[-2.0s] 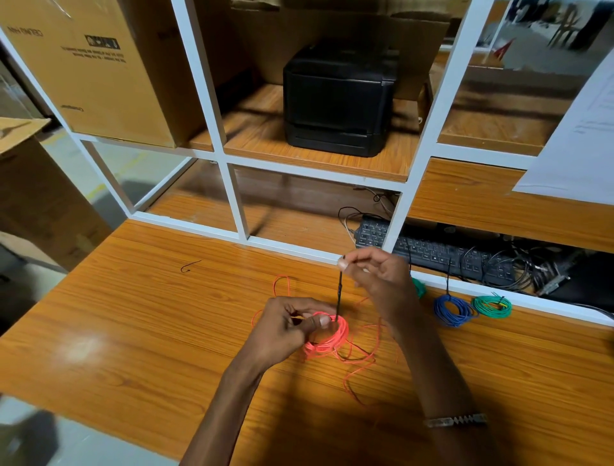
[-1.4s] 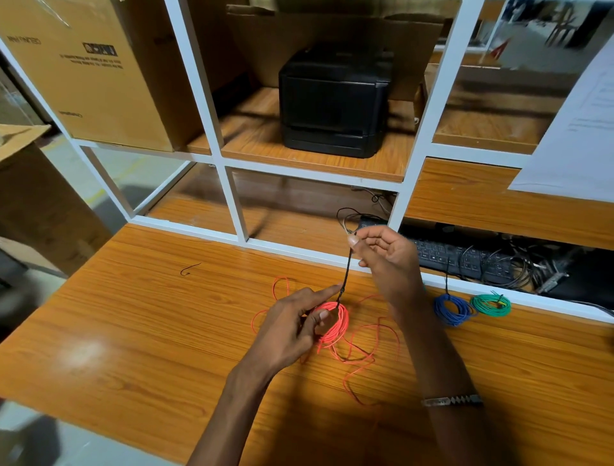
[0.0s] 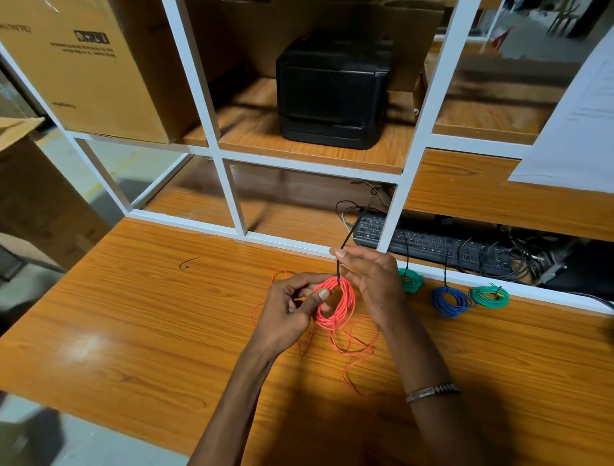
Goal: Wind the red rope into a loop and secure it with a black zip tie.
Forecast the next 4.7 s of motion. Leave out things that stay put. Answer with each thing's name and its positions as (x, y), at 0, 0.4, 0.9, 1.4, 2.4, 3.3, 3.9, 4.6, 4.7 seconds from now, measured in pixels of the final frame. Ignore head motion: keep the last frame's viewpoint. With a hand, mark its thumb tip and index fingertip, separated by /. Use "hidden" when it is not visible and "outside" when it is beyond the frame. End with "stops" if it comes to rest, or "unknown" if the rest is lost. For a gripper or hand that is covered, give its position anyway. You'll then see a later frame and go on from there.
red rope: (336, 303) (323, 290) (343, 291) (354, 269) (359, 270) stops
black zip tie: (342, 248) (320, 267) (338, 269) (355, 258) (360, 261) stops
red rope: (349, 348) (349, 348) (349, 348) (349, 348) (353, 325) (404, 276) (362, 274) (391, 279) (390, 279)
left hand: (324, 290)/(331, 278) (315, 281)/(315, 269) (317, 295)/(314, 282) (279, 316)/(282, 310) (354, 351)/(353, 342) (370, 290)/(373, 300) (329, 265)/(317, 268) (361, 277)/(353, 291) (354, 265)/(351, 278)
right hand: (339, 256)/(334, 249) (339, 258)/(330, 258) (347, 292)/(345, 290) (361, 280)/(360, 272) (382, 315)/(373, 320) (410, 214)/(391, 210) (342, 284)/(349, 295) (388, 259)/(387, 246) (363, 287)/(357, 272)

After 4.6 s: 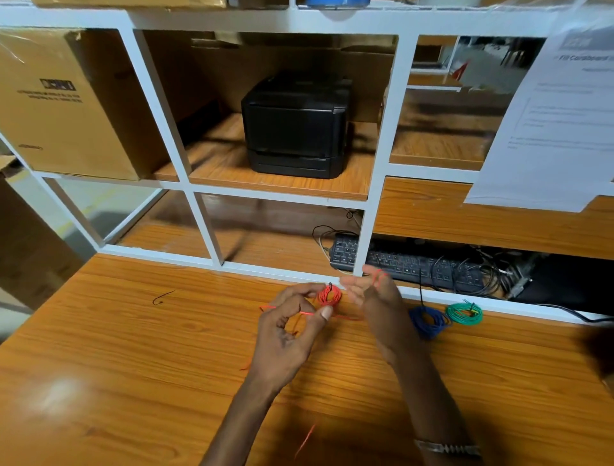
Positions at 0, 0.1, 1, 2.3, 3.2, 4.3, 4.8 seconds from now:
red rope: (331, 315) (330, 315) (376, 288) (391, 289) (391, 293) (414, 284) (356, 346)
left hand: (326, 307)/(319, 321) (319, 295)/(316, 308) (320, 311)/(330, 325) (330, 315)/(322, 320) (324, 317)/(312, 330) (317, 312)/(306, 343) (319, 289)/(314, 294)
right hand: (357, 285)/(357, 271) (334, 315)/(329, 299) (403, 257)/(381, 242) (356, 290)/(356, 289) (393, 265)/(378, 257) (422, 255)/(395, 242) (331, 292)/(307, 366)

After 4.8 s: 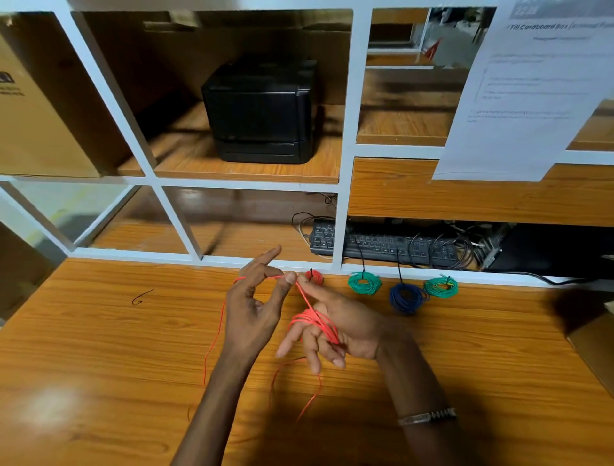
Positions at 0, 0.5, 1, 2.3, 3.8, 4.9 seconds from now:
red rope: (317, 323) (378, 255) (325, 329) (341, 298) (362, 262) (348, 269)
left hand: (291, 274)/(286, 278) (295, 300)/(289, 320) (284, 286)/(255, 303) (264, 276)/(268, 303) (295, 291)/(295, 311) (279, 293)/(270, 314)
right hand: (302, 275)/(284, 349) (395, 227)/(366, 217) (304, 288)/(295, 339) (336, 263)/(319, 313) (356, 240)/(343, 233) (360, 243)/(337, 230)

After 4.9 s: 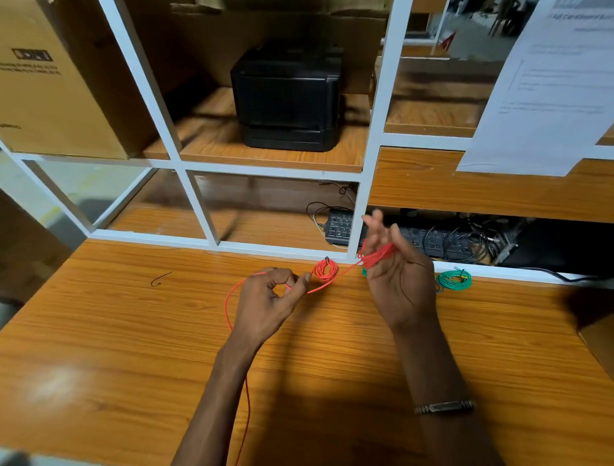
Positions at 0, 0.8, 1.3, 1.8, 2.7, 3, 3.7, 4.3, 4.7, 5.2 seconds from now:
red rope: (375, 256) (326, 294) (371, 255) (329, 326) (331, 292) (334, 294) (340, 288) (375, 250) (353, 275) (329, 299)
left hand: (307, 276)/(296, 297) (277, 251)/(266, 283) (328, 283)/(310, 305) (296, 264)/(281, 287) (306, 264)/(294, 283) (289, 254)/(283, 278) (314, 269)/(302, 288) (293, 273)/(291, 295) (322, 285)/(313, 293) (291, 279)/(291, 296)
right hand: (389, 230)/(364, 218) (322, 267)/(298, 298) (373, 228)/(360, 222) (309, 293)/(301, 347) (312, 254)/(302, 291) (326, 252)/(314, 318) (326, 249)/(313, 284) (388, 229)/(349, 221) (340, 244)/(324, 252) (321, 272)/(315, 308)

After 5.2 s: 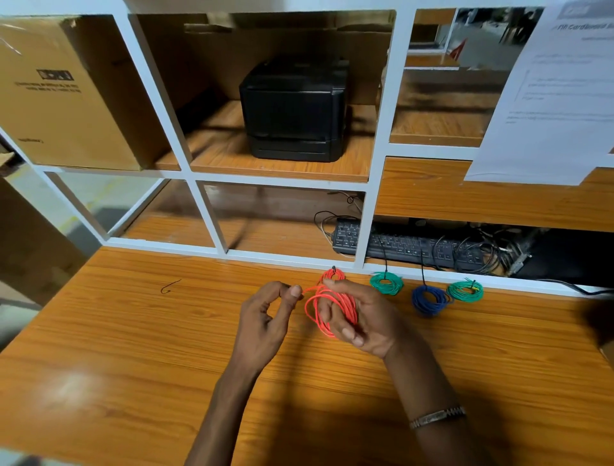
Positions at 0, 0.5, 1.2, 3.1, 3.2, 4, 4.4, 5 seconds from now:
red rope: (333, 309) (340, 311) (356, 315) (349, 344) (346, 340) (309, 312) (344, 281) (309, 301)
left hand: (296, 289)/(295, 306) (308, 313)/(303, 267) (336, 300)/(348, 288) (334, 337)/(343, 331) (330, 337)/(337, 330) unknown
right hand: (325, 282)/(319, 318) (324, 285)/(315, 313) (342, 275)/(337, 329) (339, 312)/(323, 346) (341, 311)/(327, 349) (309, 295)/(301, 305) (348, 274)/(346, 270) (316, 304)/(311, 318)

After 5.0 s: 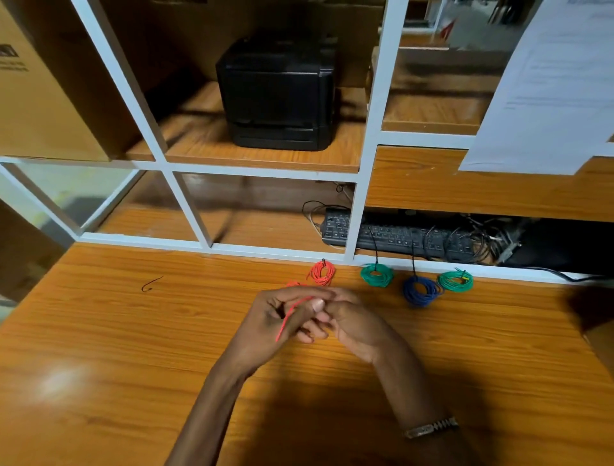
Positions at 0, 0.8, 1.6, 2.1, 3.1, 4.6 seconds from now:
red rope: (297, 304) (301, 319) (233, 347) (98, 356) (83, 331) (223, 289)
black zip tie: (151, 283) (151, 283) (151, 283) (151, 283) (158, 292) (227, 302)
left hand: (319, 300)/(328, 300) (278, 300)/(295, 292) (214, 340)/(232, 332) (84, 344)/(101, 344) (59, 324)/(87, 317) (214, 288)/(224, 272)
right hand: (305, 306)/(300, 320) (302, 303)/(287, 311) (226, 326)/(227, 324) (147, 316)/(150, 322) (160, 296)/(162, 295) (222, 304)/(223, 299)

